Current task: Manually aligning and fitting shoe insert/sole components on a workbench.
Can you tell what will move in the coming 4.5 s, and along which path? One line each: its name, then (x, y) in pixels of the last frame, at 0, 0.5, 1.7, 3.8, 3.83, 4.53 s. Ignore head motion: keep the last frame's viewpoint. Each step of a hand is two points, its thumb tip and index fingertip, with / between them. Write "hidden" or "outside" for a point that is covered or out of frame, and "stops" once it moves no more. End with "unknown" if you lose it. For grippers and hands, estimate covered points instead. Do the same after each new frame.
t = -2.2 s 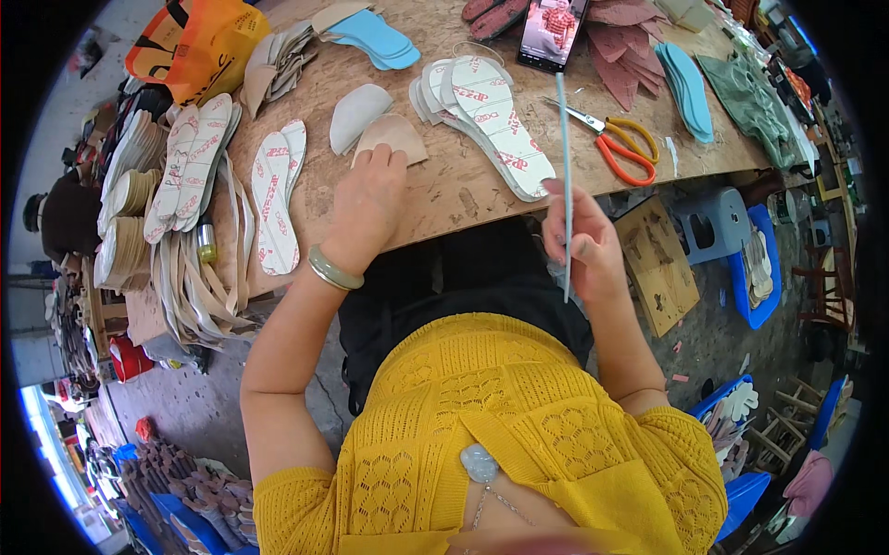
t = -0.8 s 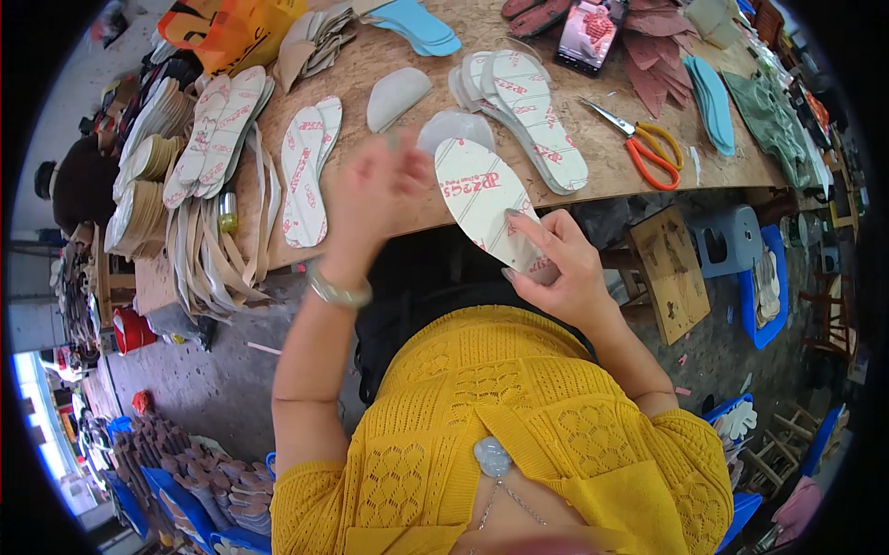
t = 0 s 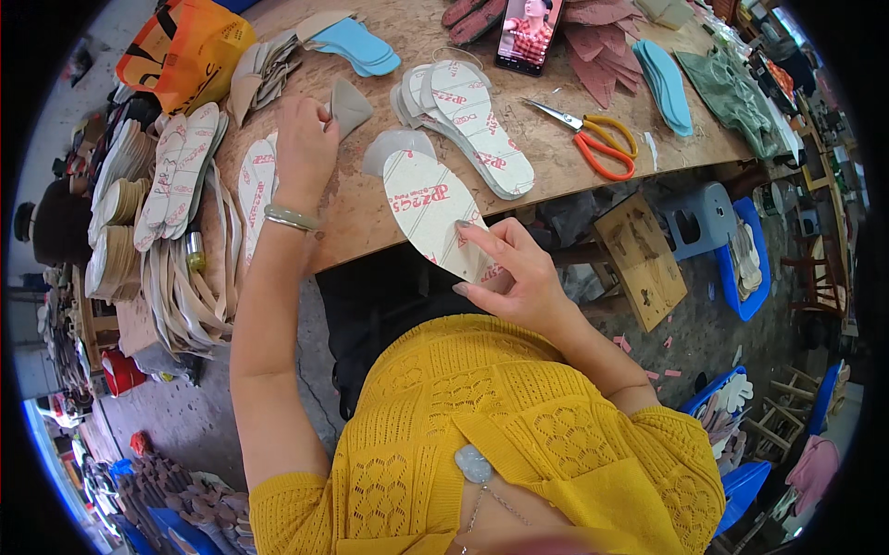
blue insole with white printed backing: (444, 219) (427, 168) (430, 222) (479, 214) (478, 214) (473, 237)
beige and white half-round toe piece: (349, 107) (406, 219) (389, 171) (459, 142) (458, 143) (494, 184)
left hand: (333, 114)/(321, 105) (387, 194)/(409, 161) (348, 188)/(374, 135) (401, 154)/(387, 129) (410, 159)/(397, 136) (456, 189)/(451, 186)
right hand: (467, 288)/(463, 228) (431, 225)/(417, 138) (443, 282)/(440, 232) (513, 222)/(452, 212) (510, 225)/(450, 211) (489, 196)/(482, 177)

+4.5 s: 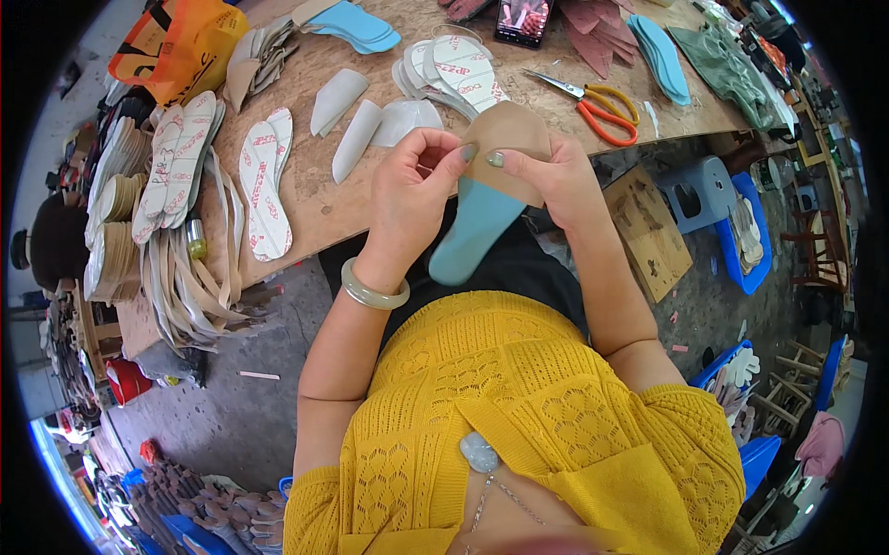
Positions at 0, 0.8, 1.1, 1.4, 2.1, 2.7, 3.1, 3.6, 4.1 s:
blue insole with white printed backing: (486, 201) (486, 213) (484, 216) (482, 219) (474, 224) (410, 177) (478, 81) (473, 82) (486, 92)
beige and white half-round toe piece: (506, 146) (492, 151) (491, 155) (481, 157) (475, 175) (359, 126) (441, 24) hidden hidden
beige and white half-round toe piece: (356, 139) (356, 139) (356, 139) (356, 139) (356, 139) (356, 139) (356, 139) (356, 132) (391, 206)
left hand: (467, 153)/(461, 151) (476, 158)/(465, 152) (469, 158)/(457, 155) (475, 152)/(462, 150) (457, 128)/(456, 142) (292, 111)/(326, 107) (310, 144)/(305, 132) (345, 163)/(330, 161) (376, 248)/(374, 213)
right hand: (501, 159)/(491, 142) (498, 167)/(487, 139) (495, 177)/(486, 145) (490, 181)/(478, 149) (480, 150)/(478, 162) (464, 250)/(425, 195) (501, 121)/(504, 84) (475, 134)/(480, 95) (399, 224)/(393, 199)

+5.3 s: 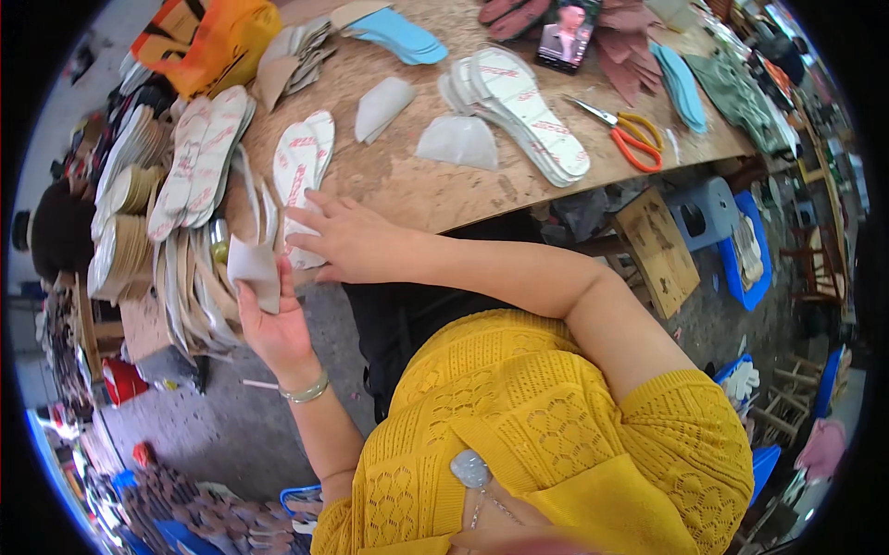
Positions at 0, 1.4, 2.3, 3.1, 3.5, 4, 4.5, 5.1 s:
blue insole with white printed backing: (297, 193) (504, 202) (598, 143) (563, 193) (566, 194) (571, 193) (576, 195) (588, 194)
beige and white half-round toe piece: (256, 269) (458, 194) (531, 188) (514, 139) stops
left hand: (238, 286)/(245, 256) (396, 203)/(414, 180) (495, 191)/(512, 152) (466, 138)/(497, 110) (466, 145)/(496, 113) (469, 143)/(504, 113) (457, 145)/(500, 117) (474, 137)/(501, 106)
right hand: (321, 267)/(299, 230) (505, 260)/(518, 175) (598, 203)/(539, 121) (527, 263)/(551, 206) (524, 263)/(548, 207) (523, 262)/(543, 204) (518, 266)/(536, 206) (530, 259)/(557, 202)

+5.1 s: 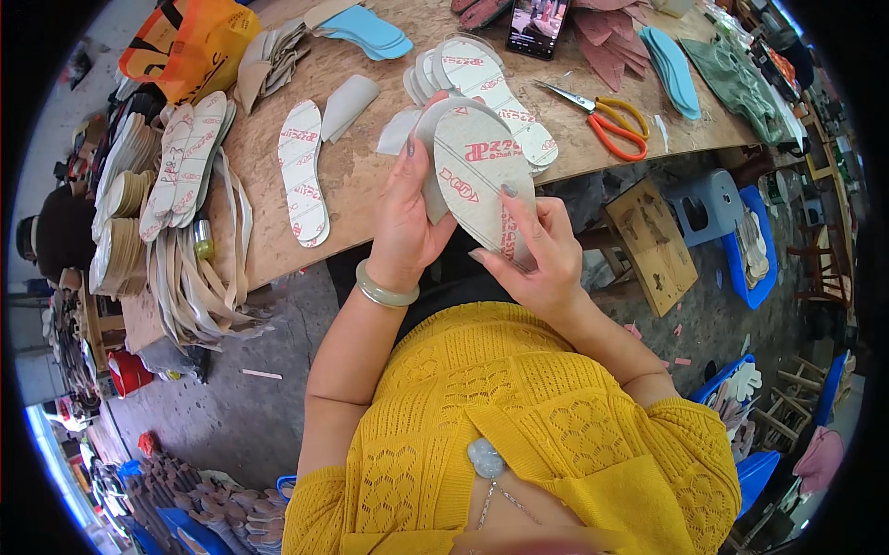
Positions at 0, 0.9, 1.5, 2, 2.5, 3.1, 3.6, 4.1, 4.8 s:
blue insole with white printed backing: (488, 187) (478, 190) (473, 190) (450, 211) (439, 148) (496, 94) stops
blue insole with white printed backing: (301, 172) (301, 172) (301, 172) (301, 172) (301, 172) (301, 172) (297, 161) (244, 192) (276, 143)
blue insole with white printed backing: hidden hidden hidden hidden hidden hidden hidden (240, 202) (289, 201)
beige and white half-round toe piece: (449, 136) (448, 138) (445, 138) (414, 168) (387, 102) hidden hidden hidden hidden
left hand: (409, 133)/(445, 98) (405, 143)/(449, 113) (437, 165)/(442, 144) (405, 170)/(429, 133) (300, 171)/(292, 138) outside/(357, 550) outside (329, 253)/(279, 217) (315, 254)/(293, 222)
right hand: (486, 255)/(507, 195) (480, 255)/(494, 198) (482, 250)/(488, 197) (469, 271)/(465, 216) (490, 228)/(473, 190) (385, 162)/(384, 122) (300, 240)/(282, 206) (289, 231)/(266, 183) (324, 210)/(296, 162)

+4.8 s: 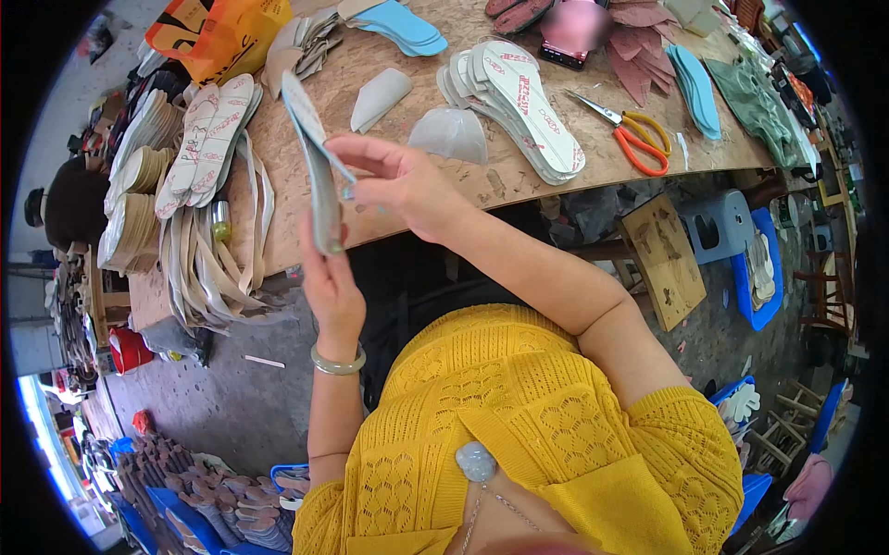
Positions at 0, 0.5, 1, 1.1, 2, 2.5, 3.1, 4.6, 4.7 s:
blue insole with white printed backing: (311, 128) (407, 102) (439, 93) (439, 94) (495, 101) (486, 139) (553, 86) (456, 120) (462, 121)
blue insole with white printed backing: (321, 187) (282, 159) (294, 146) (292, 148) (286, 183) stops
beige and white half-round toe piece: (379, 97) (379, 97) (379, 97) (379, 97) (379, 97) (373, 96) (484, 169) (466, 220) (469, 221)
left hand: (338, 243)/(319, 209) (285, 250)/(263, 225) (281, 240)/(268, 212) (279, 242)/(269, 214) (252, 231)/(229, 213) (372, 103)/(352, 112) (456, 190)/(447, 145) (425, 211)/(448, 191) (427, 210)/(448, 189)
right hand: (353, 199)/(327, 149) (455, 141)/(431, 96) (503, 134)/(474, 95) (506, 133)/(476, 94) (561, 188)/(544, 123) (510, 251)/(475, 180) (522, 168)/(509, 129) (485, 206)/(475, 126) (487, 206)/(478, 125)

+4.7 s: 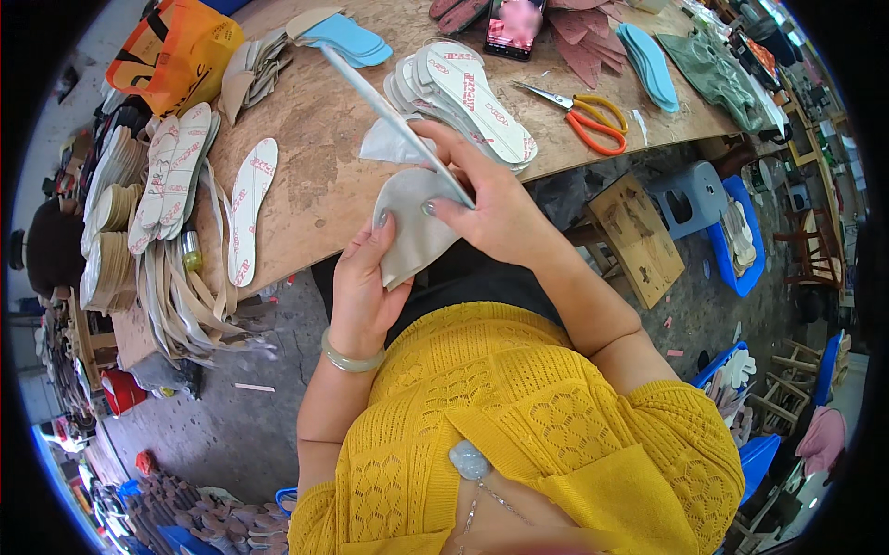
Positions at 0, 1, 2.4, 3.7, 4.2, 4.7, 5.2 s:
blue insole with white printed backing: (397, 125) (517, 75) (438, 201) (450, 189) (498, 181) (511, 176) (460, 78)
beige and white half-round toe piece: (417, 222) (418, 178) (401, 145) (413, 132) (483, 113) (504, 108) (431, 23)
beige and white half-round toe piece: hidden hidden hidden (387, 159) (456, 176) (400, 179) (312, 217)
left hand: (380, 217)/(401, 194) (390, 176)/(403, 141) (371, 162)/(392, 116) (367, 168)/(399, 138) (418, 178)/(441, 157) (363, 179)/(385, 157) (278, 201)/(293, 182)
right hand: (439, 206)/(420, 127) (505, 161)/(525, 78) (463, 277)/(460, 220) (481, 234)/(464, 188) (485, 238)/(486, 179) (528, 214)/(495, 199) (467, 151)/(478, 87)

